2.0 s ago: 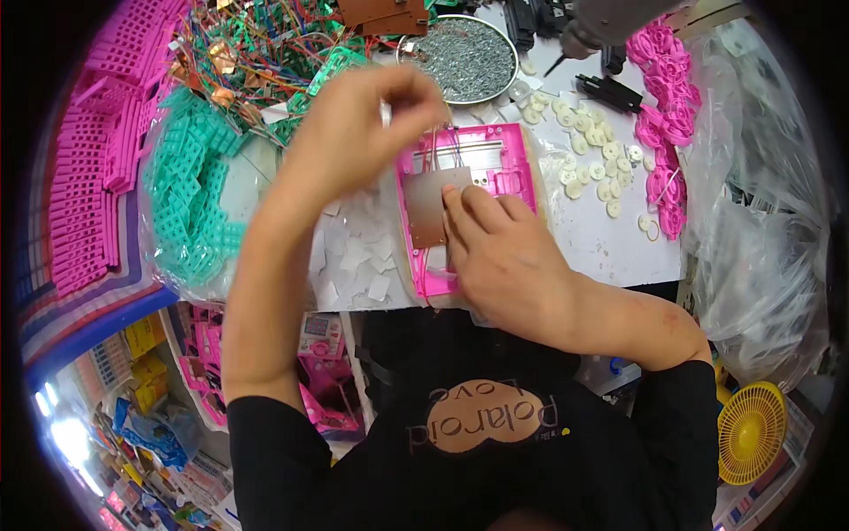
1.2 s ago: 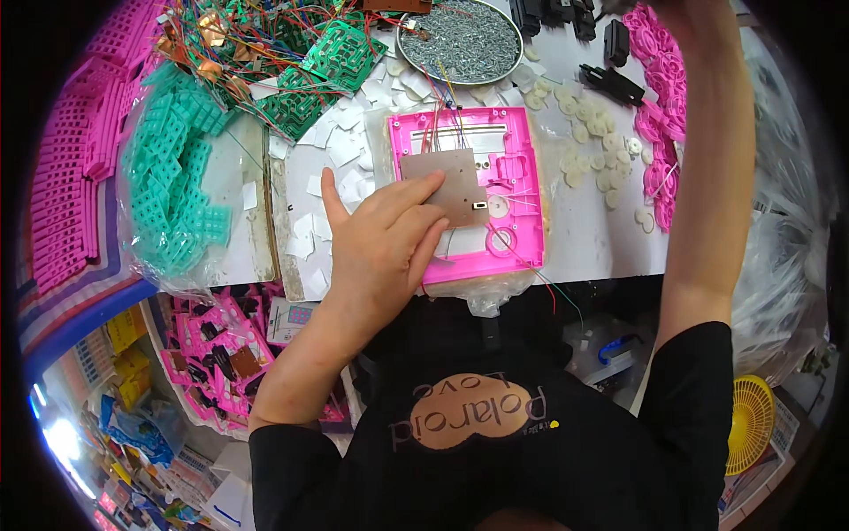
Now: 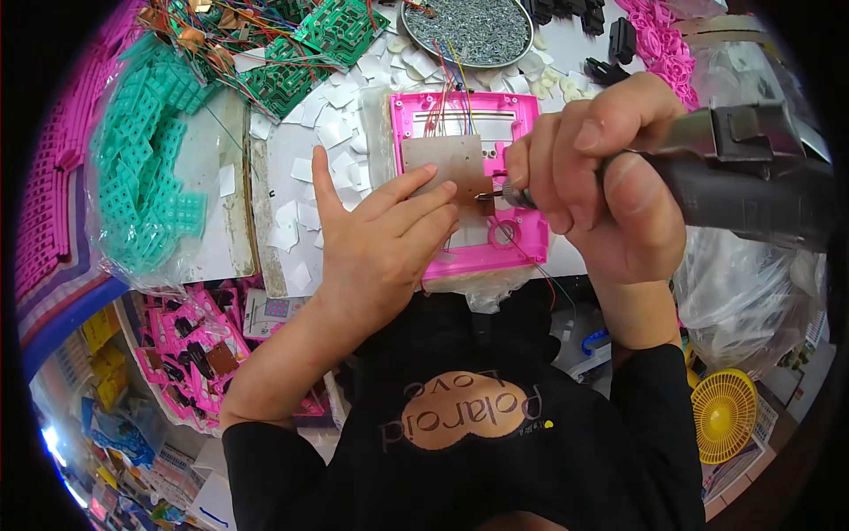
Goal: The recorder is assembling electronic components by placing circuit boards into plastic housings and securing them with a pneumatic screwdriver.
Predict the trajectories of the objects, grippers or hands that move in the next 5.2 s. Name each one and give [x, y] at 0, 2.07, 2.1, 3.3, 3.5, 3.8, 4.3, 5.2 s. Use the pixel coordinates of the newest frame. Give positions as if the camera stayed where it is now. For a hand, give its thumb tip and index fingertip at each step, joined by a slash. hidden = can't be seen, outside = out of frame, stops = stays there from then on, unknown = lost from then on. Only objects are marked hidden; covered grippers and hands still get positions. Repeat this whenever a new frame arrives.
gray pneumatic screwdriver: [703, 183] [681, 114] [680, 113] [618, 57] [612, 51] [622, 23] outside [197, 43]
left hand: [439, 224]/[451, 212] [440, 216]/[434, 214] [439, 216]/[433, 214] [470, 268]/[473, 266] [454, 265]/[452, 263] [431, 225]/[419, 225] [435, 220]/[435, 202] [397, 185]/[386, 203]
right hand: [642, 190]/[587, 135] [558, 97]/[534, 74] [555, 98]/[534, 78] [456, 66]/[462, 73] [476, 63]/[475, 30] [520, 220]/[506, 191] [499, 255]/[491, 246] unknown

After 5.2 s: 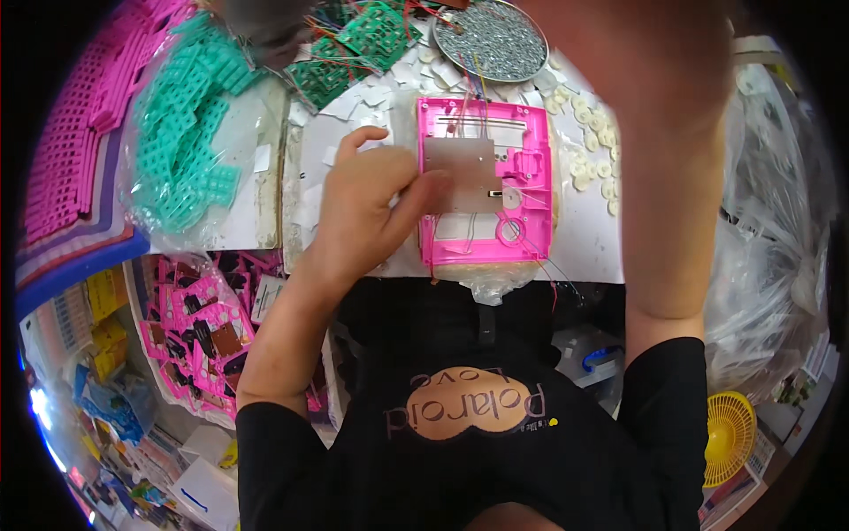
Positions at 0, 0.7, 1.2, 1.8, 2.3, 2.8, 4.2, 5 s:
brown circuit board with wires: [460, 175] [463, 167] [472, 149] [480, 157] [480, 157] [460, 168] stops
gray pneumatic screwdriver: [265, 24] [727, 164] [730, 185] [741, 165] [708, 149] [665, 198] [584, 69] [637, 31]
left hand: [422, 176]/[411, 191] [464, 199]/[469, 192] [488, 185]/[492, 174] [481, 70]/[474, 50] [469, 5]/[451, 7] [434, 229]/[428, 227] [451, 246]/[442, 220] [444, 242]/[452, 230]
right hand: outside [674, 126]/[615, 97] [688, 157]/[649, 102] [717, 138]/[687, 90] [623, 135]/[607, 92] [488, 206]/[510, 165] [448, 92]/[463, 74] [632, 75]/[674, 14]

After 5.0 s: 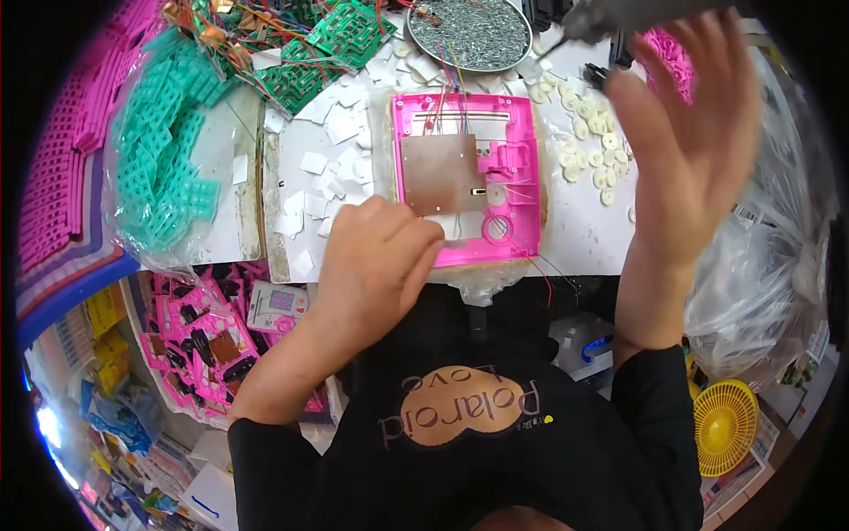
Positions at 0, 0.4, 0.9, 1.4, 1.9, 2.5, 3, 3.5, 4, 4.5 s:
small copper contact plate: hidden [458, 217] [453, 217] [448, 217] [450, 232] [450, 229] [453, 225] [442, 227] [436, 234] hidden
left hand: [427, 246]/[434, 233] [441, 226]/[443, 194] [437, 228]/[444, 228] [434, 226]/[438, 233] [435, 237]/[446, 241] [436, 240]/[433, 237] [434, 240]/[433, 232] [434, 233]/[438, 224] [431, 219]/[440, 208] [428, 220]/[430, 201]
right hand: [620, 63]/outside [467, 217]/[447, 208] [463, 221]/[456, 209] [474, 221]/[468, 198] [462, 233]/[452, 214] [458, 238]/[451, 219] [466, 235]/[462, 217] [464, 247]/[466, 231] [460, 247]/[455, 237] [465, 263]/[447, 241]

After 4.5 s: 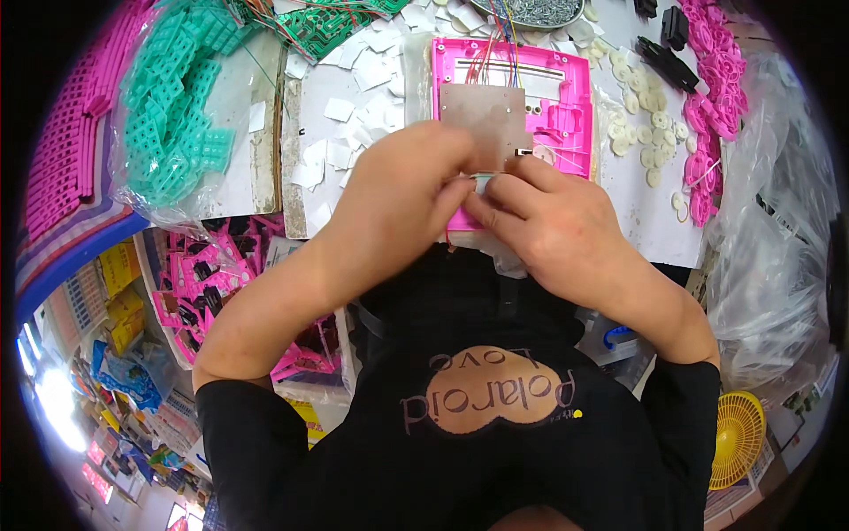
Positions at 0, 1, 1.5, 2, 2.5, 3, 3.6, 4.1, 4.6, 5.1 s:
left hand: [461, 179]/[465, 157] [463, 180]/[468, 167] [502, 195]/[515, 185] [549, 183]/[562, 173] [537, 187]/[556, 170] [510, 242]/[557, 222] [493, 251]/[548, 234] [480, 58]/[472, 37] [493, 57]/[480, 43] [502, 63]/[498, 52]
right hand: [499, 229]/[481, 203] [509, 246]/[487, 200] [563, 176]/[553, 139] [559, 239]/[569, 228] [552, 234]/[551, 214] [569, 223]/[556, 209] [626, 135]/[621, 125] [529, 65]/[532, 50] [469, 173]/[449, 150] [551, 98]/[553, 89]

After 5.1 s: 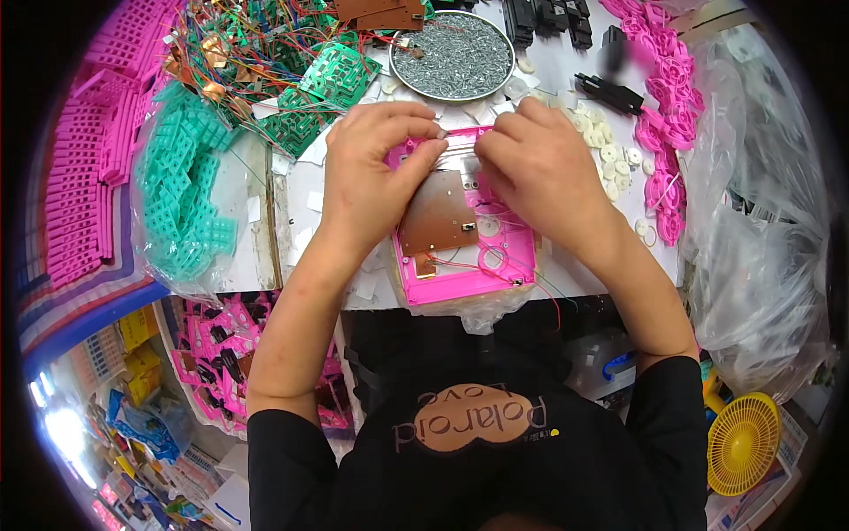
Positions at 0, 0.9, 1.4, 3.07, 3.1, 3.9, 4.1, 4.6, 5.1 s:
left hand: [440, 145]/[435, 135] [466, 195]/[466, 184] [466, 170]/[455, 160] [267, 178]/[262, 176] [276, 193]/[270, 190] [431, 159]/[428, 150] [431, 166]/[428, 159] [425, 180]/[427, 172] [412, 181]/[411, 174]
right hand: [490, 165]/[490, 156] [496, 225]/[496, 212] [483, 186]/[486, 175] [505, 226]/[482, 181] [506, 226]/[482, 183] [467, 179]/[460, 144] [476, 194]/[460, 151] [544, 148]/[538, 94] [607, 105]/[606, 78]

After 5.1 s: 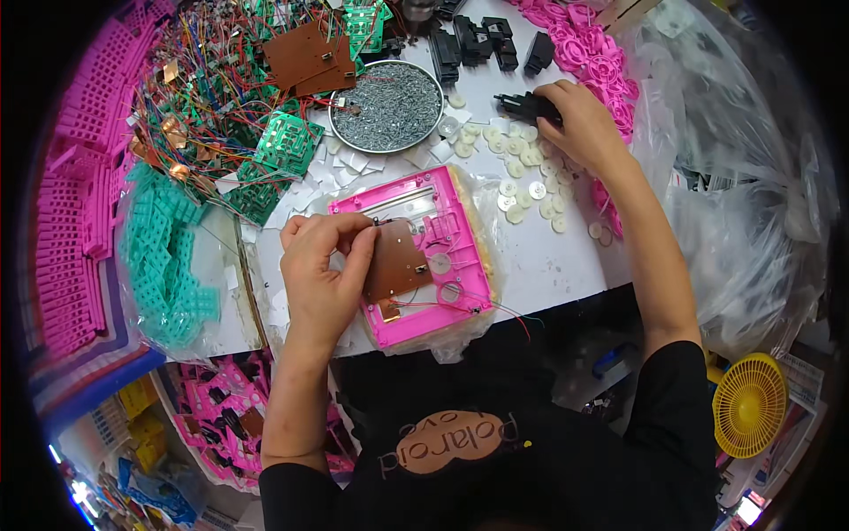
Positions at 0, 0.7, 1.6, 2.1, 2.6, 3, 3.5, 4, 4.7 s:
gray pneumatic screwdriver: [418, 11] [418, 11] [418, 11] [418, 11] [418, 11] [418, 11] hidden hidden [673, 205]
long black plastic module: [531, 108] [395, 252] [400, 256] [399, 258] [393, 260] [395, 253] [399, 249] [399, 249] [413, 244]
left hand: [365, 234]/[364, 227] [366, 239]/[362, 235] [374, 251]/[373, 247] [372, 256]/[370, 247] [374, 271]/[376, 250] [376, 235]/[368, 231] [395, 114]/[386, 115] [398, 134]/[388, 133] [402, 256]/[392, 250]
right hand: [544, 119]/[539, 93] [428, 268]/[393, 219] [432, 271]/[405, 227] [426, 267]/[399, 232] [427, 267]/[396, 241] [429, 268]/[395, 240] [450, 251]/[432, 194] unknown

